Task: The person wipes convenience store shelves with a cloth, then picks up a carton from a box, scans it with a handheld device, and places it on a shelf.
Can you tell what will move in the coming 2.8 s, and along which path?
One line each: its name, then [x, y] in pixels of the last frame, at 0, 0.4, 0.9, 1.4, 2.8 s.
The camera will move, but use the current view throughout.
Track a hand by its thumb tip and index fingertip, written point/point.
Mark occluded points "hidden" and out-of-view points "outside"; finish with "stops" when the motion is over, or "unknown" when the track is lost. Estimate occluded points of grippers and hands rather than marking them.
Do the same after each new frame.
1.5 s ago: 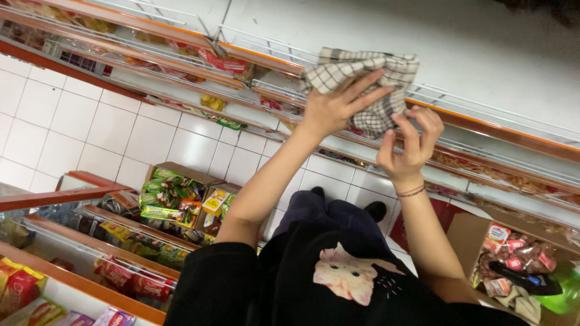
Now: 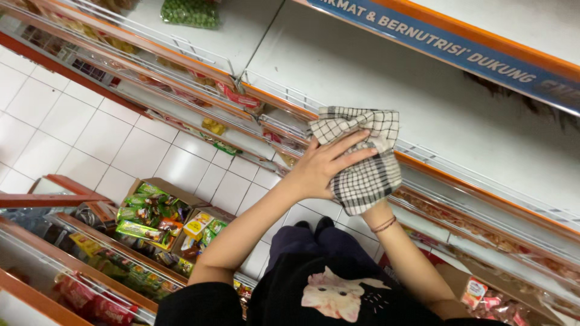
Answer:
checkered cloth: [358, 154] [329, 129] [310, 125] [292, 115] [422, 259]
left hand: [346, 186]/[359, 148] [324, 139]/[342, 130] [304, 132]/[321, 117] [288, 123]/[301, 107] [415, 261]/[421, 231]
right hand: [341, 172]/[347, 149] [358, 154]/[357, 142] [350, 143]/[347, 133] [351, 143]/[344, 131] [420, 272]/[426, 261]

